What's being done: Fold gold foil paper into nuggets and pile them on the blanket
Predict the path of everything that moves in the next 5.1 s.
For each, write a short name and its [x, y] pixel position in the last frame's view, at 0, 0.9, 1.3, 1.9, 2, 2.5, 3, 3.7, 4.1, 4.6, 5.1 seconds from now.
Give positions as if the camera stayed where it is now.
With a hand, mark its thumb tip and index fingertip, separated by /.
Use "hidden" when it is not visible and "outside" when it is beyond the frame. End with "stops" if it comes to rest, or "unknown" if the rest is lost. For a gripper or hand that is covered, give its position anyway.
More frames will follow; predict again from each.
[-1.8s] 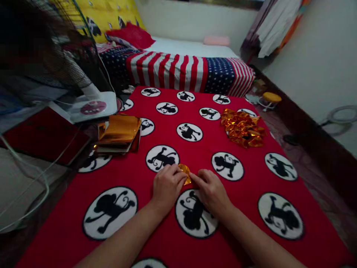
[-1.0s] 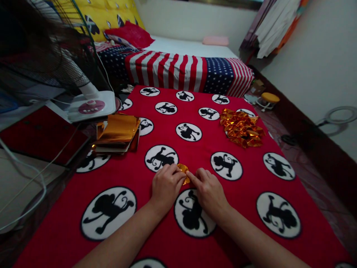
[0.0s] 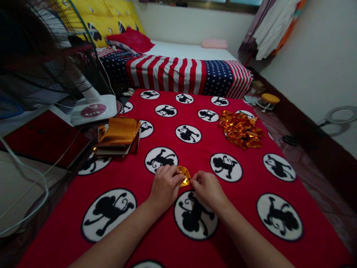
left hand: [182, 179]/[185, 179] [173, 182]/[187, 177] [181, 181]/[186, 184] [183, 181]/[189, 180] [183, 183]/[188, 181] [183, 185]/[183, 184] [184, 188]/[184, 187] [181, 185]/[185, 186] [183, 188]/[184, 187] stops
right hand: [194, 179]/[193, 183] [187, 163]/[187, 163] [191, 171]/[188, 174] [201, 190]/[192, 183] [202, 193]/[193, 187] [197, 193]/[191, 191] [195, 194]/[190, 191] [196, 192]/[189, 190] [193, 191]/[185, 190] [188, 189]/[189, 189] [188, 186]/[190, 187]

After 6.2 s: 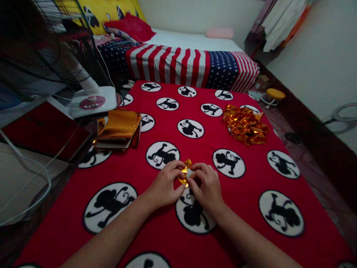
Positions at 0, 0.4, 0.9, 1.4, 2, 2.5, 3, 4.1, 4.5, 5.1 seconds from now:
small folded gold foil paper: [187, 173] [187, 173] [187, 173] [187, 173] [187, 173] [187, 172] [188, 173] [188, 173] [191, 178] [192, 182]
left hand: [184, 184]/[187, 181] [186, 183]/[186, 182] [186, 183]/[186, 182] [187, 183]/[186, 182] [187, 183]/[186, 182] [187, 183]/[186, 182] [186, 184]/[186, 181] [185, 183]/[185, 177] [181, 176]/[183, 178] [183, 193]/[189, 187]
right hand: [190, 178]/[191, 181] [191, 179]/[192, 181] [191, 178]/[192, 181] [191, 178]/[192, 181] [191, 178]/[192, 176] [191, 176]/[193, 176] [189, 173]/[193, 168] [191, 163]/[191, 162] [203, 176]/[203, 175] [205, 188]/[200, 185]

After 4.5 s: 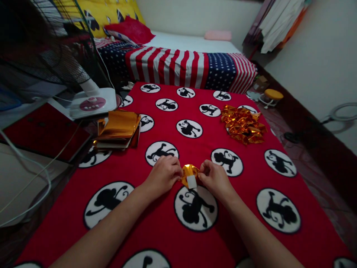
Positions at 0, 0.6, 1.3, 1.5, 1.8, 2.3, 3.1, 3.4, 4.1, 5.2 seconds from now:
left hand: [180, 175]/[182, 177] [182, 191]/[188, 185] [185, 188]/[188, 185] [185, 187]/[188, 185] [184, 187]/[187, 183] [184, 181]/[187, 180] [184, 174]/[183, 178] [184, 172]/[182, 176] [185, 173]/[182, 177] [187, 173]/[183, 176]
right hand: [202, 175]/[202, 174] [203, 187]/[198, 184] [199, 188]/[194, 187] [200, 189]/[194, 185] [200, 189]/[195, 184] [201, 186]/[196, 184] [202, 179]/[201, 181] stops

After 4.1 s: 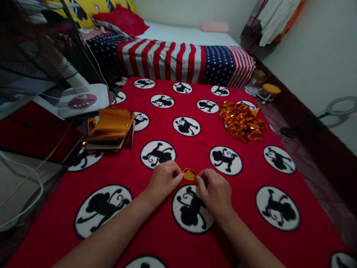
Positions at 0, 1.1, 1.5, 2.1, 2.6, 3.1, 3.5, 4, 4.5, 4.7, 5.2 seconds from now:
small folded gold foil paper: [190, 175] [190, 175] [190, 175] [190, 175] [190, 176] [182, 165] [182, 168] [182, 167] [185, 175] stops
left hand: [182, 173]/[179, 178] [184, 173]/[180, 176] [184, 173]/[177, 169] [184, 174]/[180, 169] [184, 175]/[183, 171] [182, 167]/[184, 164] [183, 167]/[184, 165] [181, 164]/[179, 164] [183, 173]/[184, 171] stops
right hand: [200, 177]/[200, 180] [200, 176]/[200, 180] [200, 177]/[200, 177] [199, 177]/[200, 177] [197, 179]/[199, 181] [185, 168]/[188, 168] [185, 166]/[185, 169] [188, 165]/[185, 168] [186, 173]/[186, 177] stops

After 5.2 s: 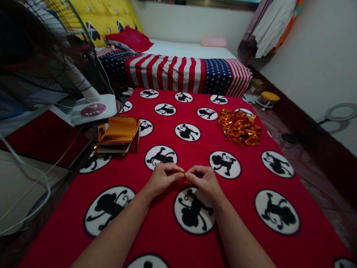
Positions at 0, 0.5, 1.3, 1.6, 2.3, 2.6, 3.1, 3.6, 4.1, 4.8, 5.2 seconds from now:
small folded gold foil paper: [185, 177] [182, 171] [182, 173] [181, 172] [184, 167] [183, 167] [183, 171] [189, 170] stops
left hand: [184, 175]/[185, 174] [180, 166]/[179, 167] [181, 167]/[181, 169] [182, 168]/[182, 171] [178, 166]/[178, 167] [177, 166]/[177, 167] [180, 169]/[181, 171] [182, 170]/[181, 170] [181, 170]/[180, 172] [175, 166]/[176, 168] [177, 164]/[177, 167]
right hand: [185, 175]/[186, 179] [182, 174]/[182, 173] [184, 172]/[182, 177] [183, 172]/[181, 177] [192, 169]/[191, 173] [190, 168]/[190, 174] [187, 169]/[187, 168] [195, 165]/[194, 167] [194, 165]/[194, 168] [191, 166]/[191, 170] [191, 163]/[191, 166]

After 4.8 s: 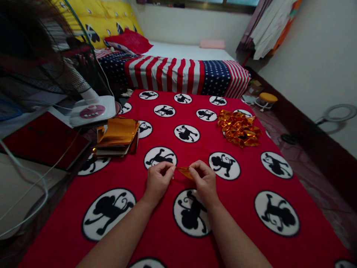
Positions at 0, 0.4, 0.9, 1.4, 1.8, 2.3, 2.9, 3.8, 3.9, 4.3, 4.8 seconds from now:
small folded gold foil paper: [186, 172] [186, 170] [186, 169] [186, 171] [184, 173] [183, 175] [177, 158] [180, 162] [179, 162] [179, 162] [179, 169]
left hand: [174, 167]/[175, 170] [176, 166]/[177, 169] [176, 165]/[177, 168] [180, 167]/[181, 170] [179, 169]/[181, 172] [179, 171]/[182, 174] [167, 158]/[168, 157] [174, 162]/[173, 163] [174, 162]/[172, 162] [172, 162]/[171, 164] [177, 165]/[179, 166]
right hand: [191, 168]/[190, 171] [190, 165]/[191, 168] [191, 164]/[191, 166] [189, 165]/[189, 169] [184, 167]/[185, 170] [183, 170]/[184, 174] [179, 167]/[181, 165] [188, 164]/[186, 168] [190, 163]/[188, 167] [189, 164]/[185, 170] [184, 167]/[183, 173]

